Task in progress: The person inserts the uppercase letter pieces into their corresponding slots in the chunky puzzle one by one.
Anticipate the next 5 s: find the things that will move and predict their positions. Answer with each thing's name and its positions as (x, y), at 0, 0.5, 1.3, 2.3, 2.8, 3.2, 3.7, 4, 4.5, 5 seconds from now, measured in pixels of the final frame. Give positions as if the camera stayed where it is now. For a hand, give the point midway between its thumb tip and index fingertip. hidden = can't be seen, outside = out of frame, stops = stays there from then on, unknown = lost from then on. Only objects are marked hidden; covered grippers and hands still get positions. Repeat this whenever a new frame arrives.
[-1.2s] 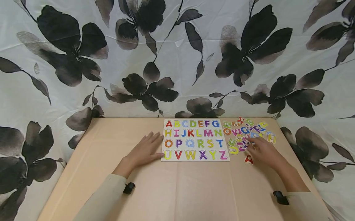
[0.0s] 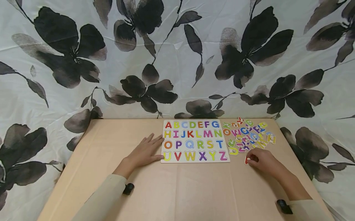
red letter A piece: (247, 160) (239, 152) (206, 136) (173, 126) (167, 126) stops
right hand: (248, 162) (240, 154) (206, 138) (172, 125) (166, 125) (166, 126) (170, 123) (179, 122) (202, 125) (240, 124)

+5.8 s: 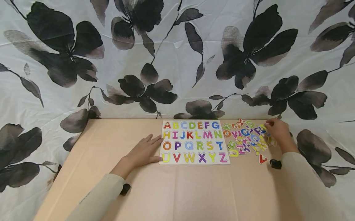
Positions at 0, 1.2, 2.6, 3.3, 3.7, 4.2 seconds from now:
yellow-green letter B piece: (265, 125) (260, 124) (198, 125) (176, 126) stops
right hand: (267, 124) (263, 123) (197, 124) (175, 124) stops

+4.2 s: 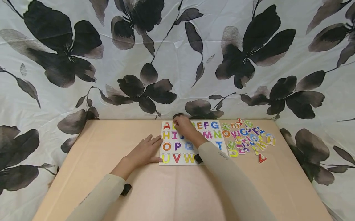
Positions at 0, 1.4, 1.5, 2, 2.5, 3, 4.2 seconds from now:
light blue letter C piece: (269, 136) (269, 136) (269, 136) (269, 136) (269, 136) (269, 136) (229, 128)
right hand: (173, 124) (231, 125) (237, 125) (269, 130) (273, 138) (273, 137) (231, 128)

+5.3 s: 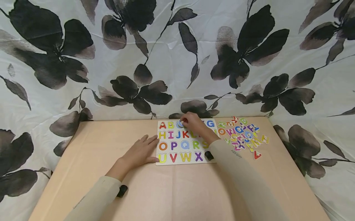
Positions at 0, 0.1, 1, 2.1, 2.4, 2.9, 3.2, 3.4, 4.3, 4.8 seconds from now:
green letter D piece: (243, 122) (243, 122) (243, 122) (243, 122) (243, 122) (243, 122) (244, 119) (244, 119) (242, 120) (223, 125)
right hand: (180, 123) (179, 123) (176, 125) (217, 119) (232, 117) (244, 117) (244, 119) (244, 120) (241, 120) (223, 125)

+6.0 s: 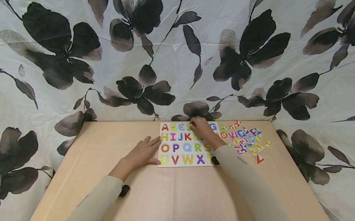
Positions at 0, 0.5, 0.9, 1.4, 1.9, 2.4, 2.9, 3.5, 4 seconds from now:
orange letter E piece: (232, 127) (232, 127) (232, 127) (232, 127) (232, 127) (232, 127) (232, 125) (232, 126) (223, 125)
right hand: (189, 126) (187, 127) (191, 126) (211, 126) (235, 130) (241, 130) (232, 126) (233, 126) (222, 125)

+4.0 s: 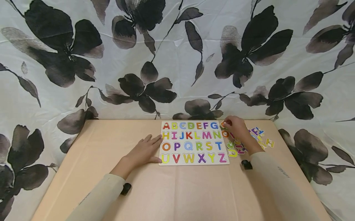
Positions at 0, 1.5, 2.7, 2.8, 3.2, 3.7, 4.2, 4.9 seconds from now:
orange letter E piece: (224, 124) (199, 124) stops
purple letter F piece: (247, 129) (247, 129) hidden hidden (247, 128) (247, 127) (243, 125) (219, 124)
right hand: (224, 124) (196, 124) (238, 123) (242, 123) (248, 128) (246, 128) (242, 125) (220, 125)

